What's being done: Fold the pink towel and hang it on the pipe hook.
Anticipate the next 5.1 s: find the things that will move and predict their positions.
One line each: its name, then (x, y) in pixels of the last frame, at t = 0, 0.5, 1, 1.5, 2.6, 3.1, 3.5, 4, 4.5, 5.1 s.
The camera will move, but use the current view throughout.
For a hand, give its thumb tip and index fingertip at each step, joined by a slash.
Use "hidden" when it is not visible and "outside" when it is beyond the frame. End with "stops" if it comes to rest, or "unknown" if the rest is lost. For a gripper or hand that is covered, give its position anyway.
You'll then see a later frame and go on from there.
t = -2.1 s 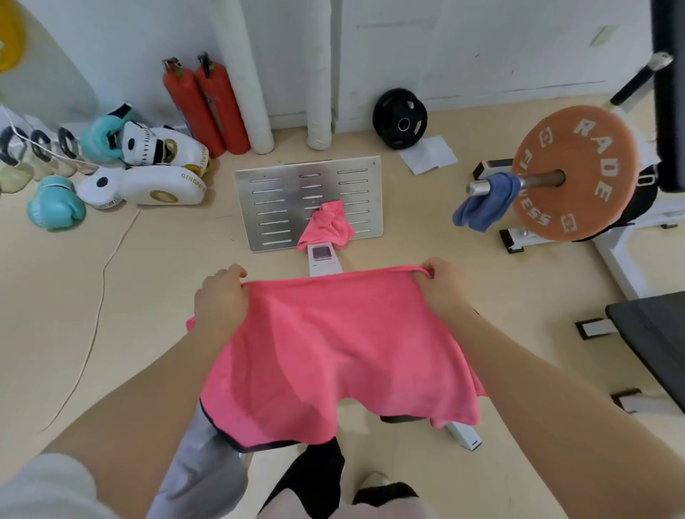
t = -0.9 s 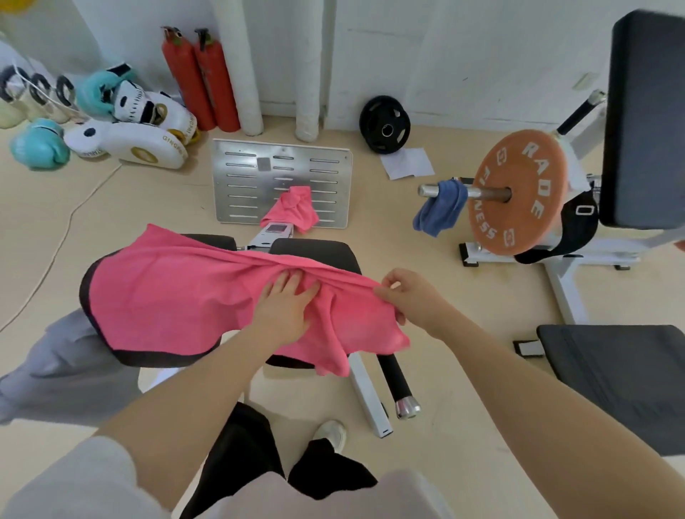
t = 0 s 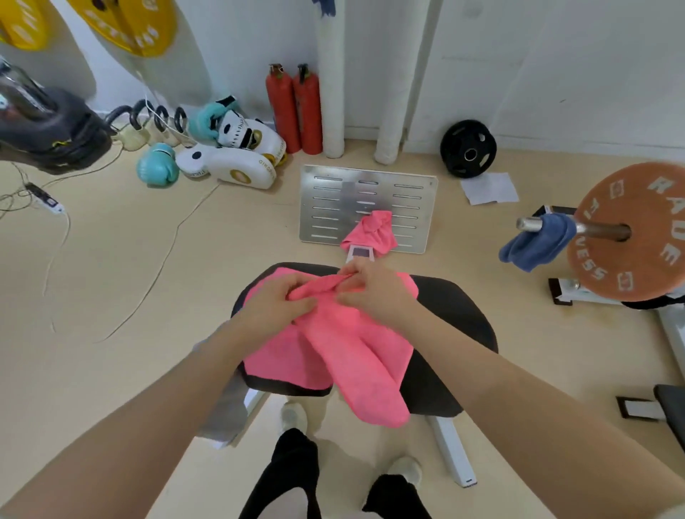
pink towel: (337, 340) (303, 322) (304, 320) (282, 308) (368, 360) (416, 453) (417, 407) (414, 424) (408, 334) (414, 332)
left hand: (315, 302)/(325, 287) (288, 264)/(286, 266) (287, 283)/(282, 280) (291, 247)/(300, 248) (388, 277)/(386, 288) (365, 294)/(389, 304) (338, 330)/(358, 333) (323, 328)/(328, 328) (326, 267)/(339, 270) (359, 264)/(362, 267)
right hand: (340, 297)/(337, 278) (289, 273)/(300, 276) (291, 288)/(292, 278) (280, 256)/(275, 254) (397, 295)/(377, 297) (443, 486)/(479, 501) (539, 396)/(529, 407) (500, 350)/(523, 368) (471, 288)/(470, 279) (461, 278)/(462, 285)

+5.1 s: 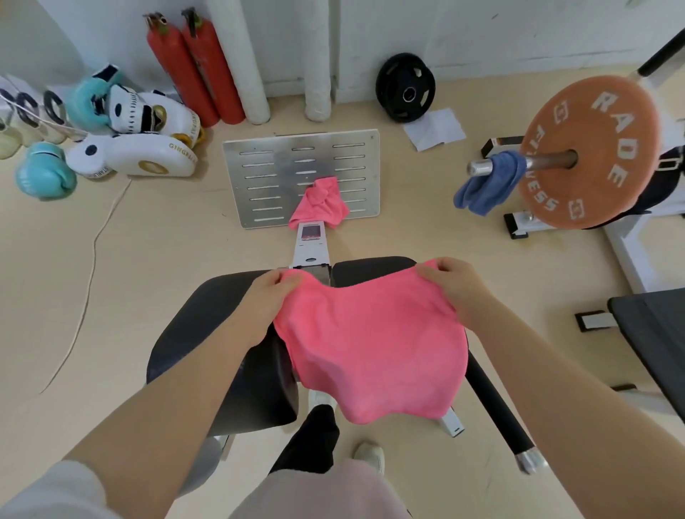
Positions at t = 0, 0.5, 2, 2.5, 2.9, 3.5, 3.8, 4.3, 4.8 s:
pink towel: (375, 342) (386, 370) outside (450, 517) outside outside (426, 401) (417, 222) (420, 375)
left hand: (297, 275)/(302, 275) (280, 297)/(300, 297) (445, 434)/(444, 417) (439, 439)/(439, 421) (439, 448)/(442, 421) (440, 456)/(459, 444) (407, 323)/(424, 309) (369, 233)/(382, 222) (395, 441)/(405, 431)
right hand: (416, 267)/(419, 276) (484, 296)/(473, 297) (450, 443)/(454, 458) (442, 460)/(436, 451) (433, 470)/(447, 460) (505, 438)/(508, 422) (485, 283)/(469, 239) (474, 211)/(492, 185) (447, 459)/(456, 417)

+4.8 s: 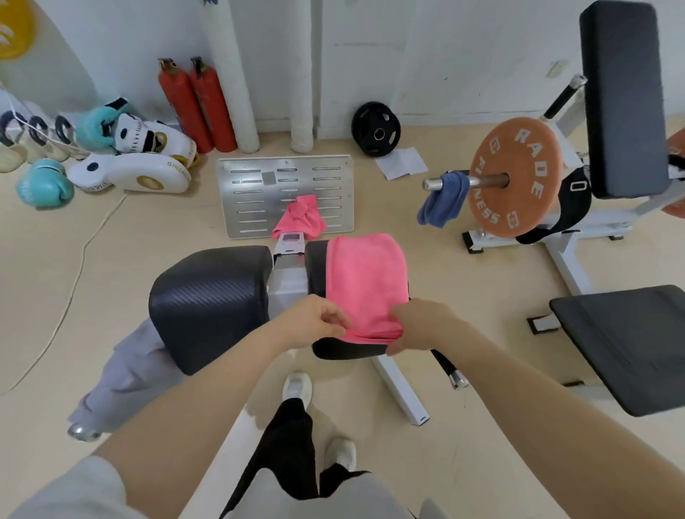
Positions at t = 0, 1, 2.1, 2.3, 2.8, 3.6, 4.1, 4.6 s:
pink towel: (366, 287) (361, 288) (364, 270) (365, 270) (363, 272) (360, 275) stops
left hand: (346, 331)/(354, 327) (328, 240)/(334, 247) (347, 218)/(349, 227) (353, 212)/(350, 224) (334, 241)/(323, 246) (338, 226)/(340, 228) (333, 239)/(337, 249) (346, 263)/(337, 248)
right hand: (386, 349)/(395, 326) (346, 236)/(342, 241) (362, 221)/(361, 214) (357, 218)/(359, 216) (348, 213)/(342, 209) (335, 224)/(339, 221) (337, 227)/(337, 226) (386, 253)/(392, 258)

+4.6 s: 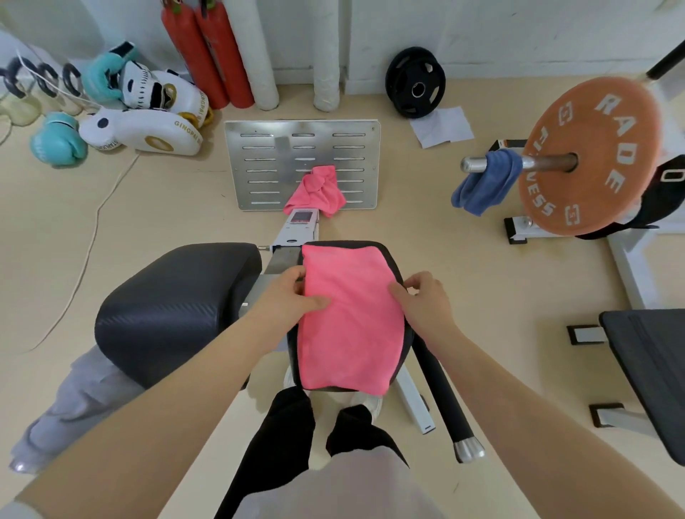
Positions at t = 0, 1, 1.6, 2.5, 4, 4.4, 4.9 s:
pink towel: (348, 317) (344, 328) (343, 331) (340, 290) outside outside outside
left hand: (331, 299)/(324, 275) (310, 351)/(331, 317) (327, 362)/(342, 341) (298, 293)/(288, 285) outside outside outside
right hand: (390, 282)/(399, 286) (366, 372)/(373, 367) (392, 327)/(371, 323) (372, 289)/(383, 287) outside outside outside

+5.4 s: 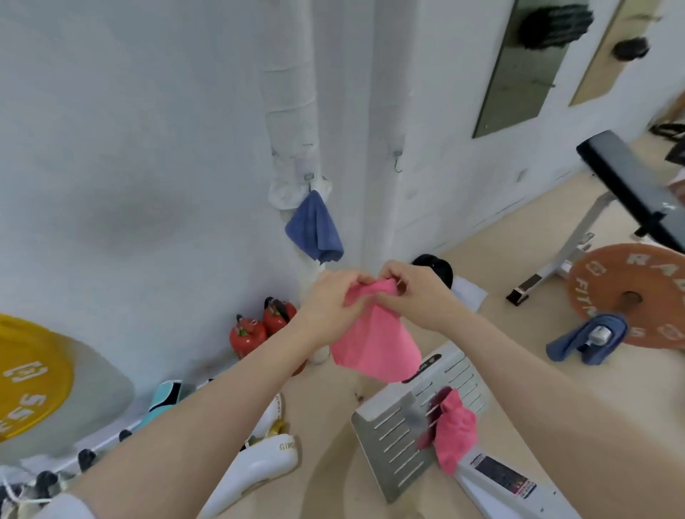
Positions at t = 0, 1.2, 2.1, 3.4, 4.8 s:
pink towel: (375, 337) (404, 187) (403, 183) hidden hidden
pink towel: (454, 430) (454, 430) (454, 430) (453, 425) (577, 464)
left hand: (374, 291)/(376, 279) (394, 171)/(397, 168) (389, 184)/(387, 176) (437, 405)/(440, 402) (625, 439)/(605, 440)
right hand: (372, 295)/(382, 292) (415, 170)/(413, 164) (426, 185)/(417, 183) (454, 422)/(453, 419) (661, 462)/(647, 443)

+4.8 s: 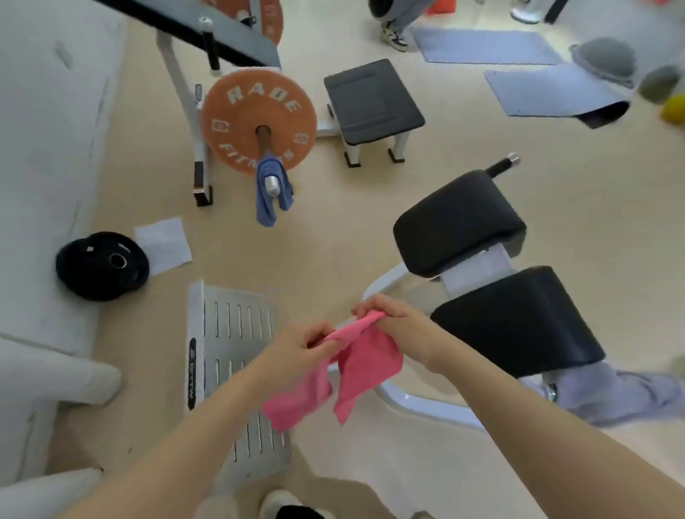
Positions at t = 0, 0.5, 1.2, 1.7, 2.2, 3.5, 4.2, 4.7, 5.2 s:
pink towel: (342, 366) (594, 471) outside (584, 313) (583, 312) (552, 322) (565, 326) (541, 331) (529, 335)
left hand: (347, 337)/(339, 352) (573, 484)/(516, 470) (661, 305)/(673, 318) (594, 299)/(561, 267) (590, 313)/(556, 281) (504, 301)/(506, 296) (527, 335)/(523, 335) (491, 319)/(465, 316) (467, 285)/(452, 307)
right hand: (373, 318)/(358, 321) (657, 398)/(653, 403) outside (639, 288)/(652, 283) (623, 259)/(635, 277) (555, 307)/(551, 295) (589, 308)/(584, 323) (572, 273)/(553, 262) (547, 267)/(555, 275)

